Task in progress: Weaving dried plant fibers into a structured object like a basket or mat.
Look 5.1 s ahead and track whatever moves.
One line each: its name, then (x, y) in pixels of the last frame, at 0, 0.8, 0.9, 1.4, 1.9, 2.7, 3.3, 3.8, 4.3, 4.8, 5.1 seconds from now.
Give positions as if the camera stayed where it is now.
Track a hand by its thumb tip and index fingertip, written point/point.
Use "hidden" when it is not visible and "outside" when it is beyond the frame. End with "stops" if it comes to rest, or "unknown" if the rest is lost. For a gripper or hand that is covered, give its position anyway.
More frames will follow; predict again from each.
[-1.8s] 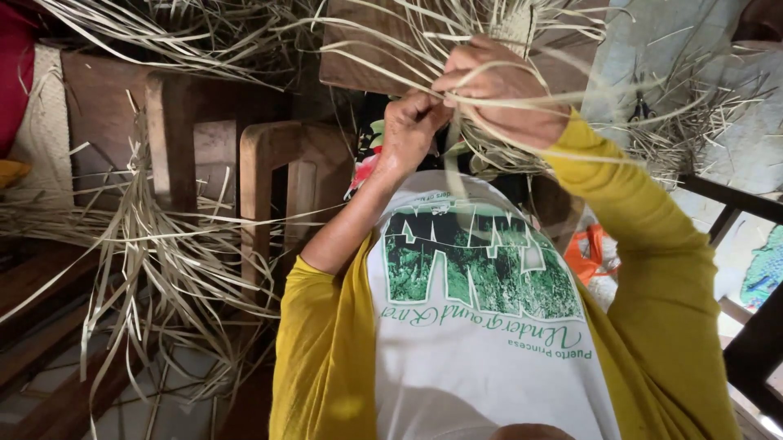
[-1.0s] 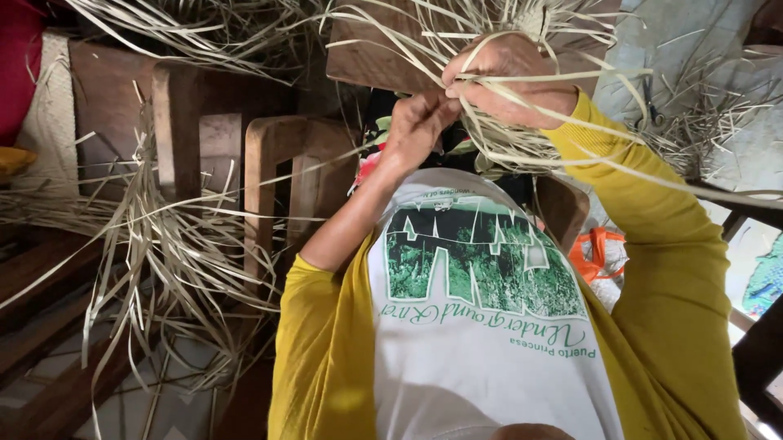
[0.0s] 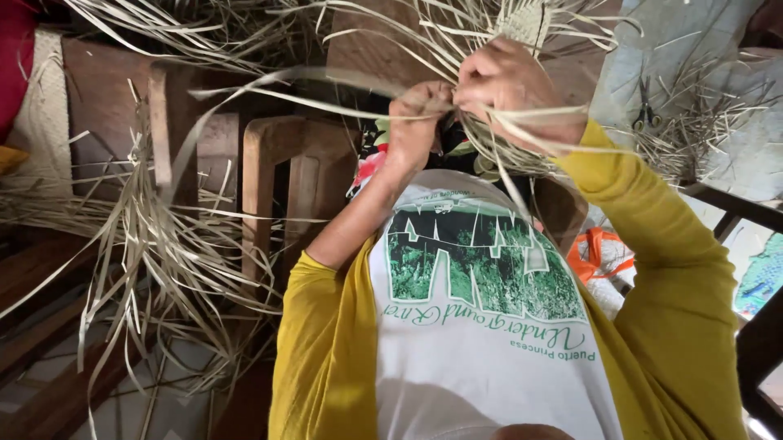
left hand: (449, 94)/(453, 96) (459, 98)/(457, 104) (453, 98)/(458, 99) (459, 96)/(448, 109) (465, 103)/(462, 102) (464, 97)/(465, 94) (469, 104)/(464, 106) (455, 99)/(457, 110) (471, 99)/(472, 99) (468, 98)/(469, 93) (467, 94)/(468, 99)
right hand: (449, 99)/(461, 97) (449, 94)/(448, 86) (456, 100)/(462, 92) (479, 76)/(469, 74) (448, 82)/(450, 80) (485, 72)/(476, 77) (455, 78)/(458, 85) (470, 116)/(470, 106) (487, 72)/(488, 71) (476, 102)/(479, 89) (480, 97)/(479, 101)

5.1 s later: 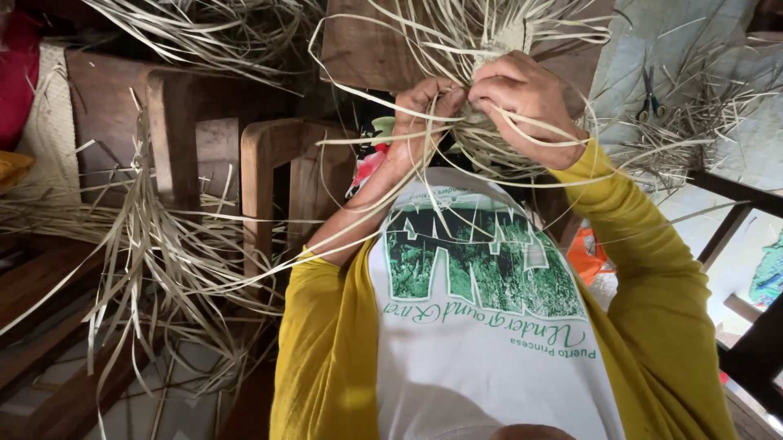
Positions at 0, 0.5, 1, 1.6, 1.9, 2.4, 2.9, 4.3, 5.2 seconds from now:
left hand: (462, 92)/(464, 97) (461, 104)/(459, 95) (452, 103)/(449, 106) (451, 96)/(445, 106) (458, 95)/(459, 92) (464, 104)/(463, 100) (463, 109)/(459, 97) (449, 88)/(436, 97) (457, 86)/(451, 75)
right hand: (475, 96)/(474, 99) (456, 70)/(452, 81) (445, 81)/(445, 78) (458, 131)/(470, 124) (461, 134)/(466, 123) (482, 59)/(483, 62) (472, 61)/(475, 72) (449, 155)/(468, 120) (583, 55)/(586, 61)

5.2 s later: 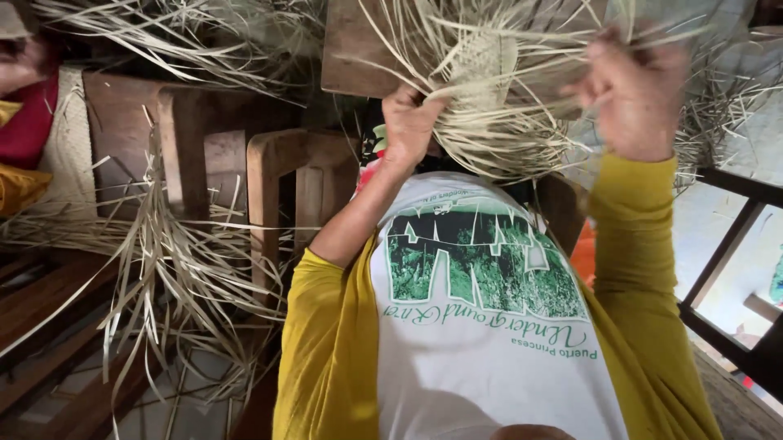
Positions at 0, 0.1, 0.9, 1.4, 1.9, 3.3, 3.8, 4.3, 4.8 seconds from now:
left hand: (453, 91)/(446, 81) (458, 94)/(454, 91) (376, 46)/(379, 54) (390, 87)/(418, 97) (457, 92)/(445, 89) (468, 92)/(439, 110) (470, 95)/(446, 105) (455, 88)/(452, 86) (463, 94)/(448, 87)
right hand: (574, 55)/(577, 61) (606, 47)/(648, 45) (476, 146)/(499, 162) (467, 140)/(487, 158) (520, 110)/(521, 110) (510, 87)/(511, 91) (504, 190)/(509, 194) (479, 126)/(495, 136) (455, 90)/(454, 91)

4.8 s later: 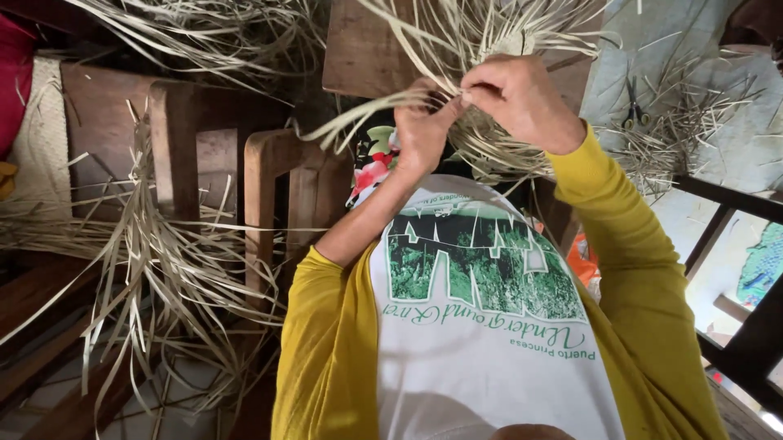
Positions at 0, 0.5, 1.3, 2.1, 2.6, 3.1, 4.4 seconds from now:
partly woven straw piece with loose strands: (495, 77) (501, 78) (504, 78) (506, 56) (494, 70) (498, 68) (503, 73)
left hand: (470, 96)/(455, 89) (468, 93)/(459, 86) (593, 212)/(606, 226) (469, 94)/(443, 100) (450, 111)/(445, 114) (446, 110)/(451, 113) (453, 108)/(452, 100)
right hand: (463, 93)/(462, 93) (406, 161)/(398, 159) (551, 30)/(553, 39) (502, 97)/(527, 127) (469, 120)/(489, 153) (466, 125)/(482, 134) (439, 99)/(444, 98)

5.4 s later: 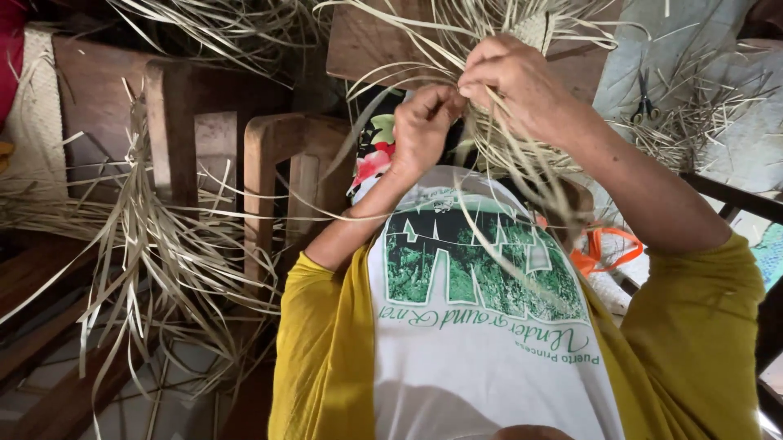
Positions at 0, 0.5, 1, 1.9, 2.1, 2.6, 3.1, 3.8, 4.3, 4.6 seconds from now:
left hand: (460, 100)/(462, 104) (460, 93)/(463, 105) (465, 101)/(467, 105) (472, 98)/(475, 107) (468, 101)/(468, 103) stops
right hand: (462, 90)/(465, 91) (470, 117)/(473, 100) (474, 105)/(474, 96) (479, 90)/(481, 83) (486, 74)/(489, 77) (463, 88)/(464, 82) (462, 97)/(463, 93) (473, 105)/(476, 97) (461, 80)/(463, 82) (460, 86)/(460, 84)

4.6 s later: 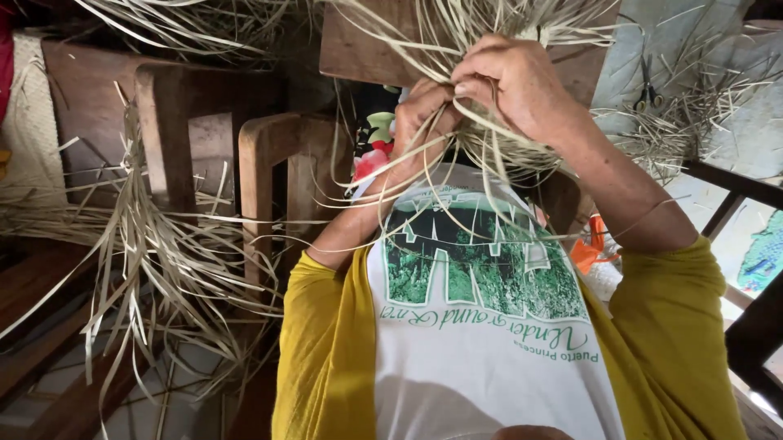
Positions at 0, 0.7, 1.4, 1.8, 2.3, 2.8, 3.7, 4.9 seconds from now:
partly woven straw piece with loose strands: (504, 70) (504, 73) (501, 76) (504, 74) (502, 71) (502, 72) (490, 68) (479, 56)
left hand: (467, 102)/(467, 103) (468, 95)/(470, 94) (466, 110)/(469, 91) (460, 100)/(465, 90) (454, 112)/(462, 101) (460, 116)/(463, 99) (435, 92)/(445, 89) (436, 77)/(426, 82)
right hand: (455, 83)/(455, 81) (474, 94)/(480, 82) (461, 69)/(461, 71) (451, 79)/(454, 67) (467, 106)/(472, 95) (469, 78)/(465, 85) (468, 132)/(472, 129) (476, 75)/(482, 81)

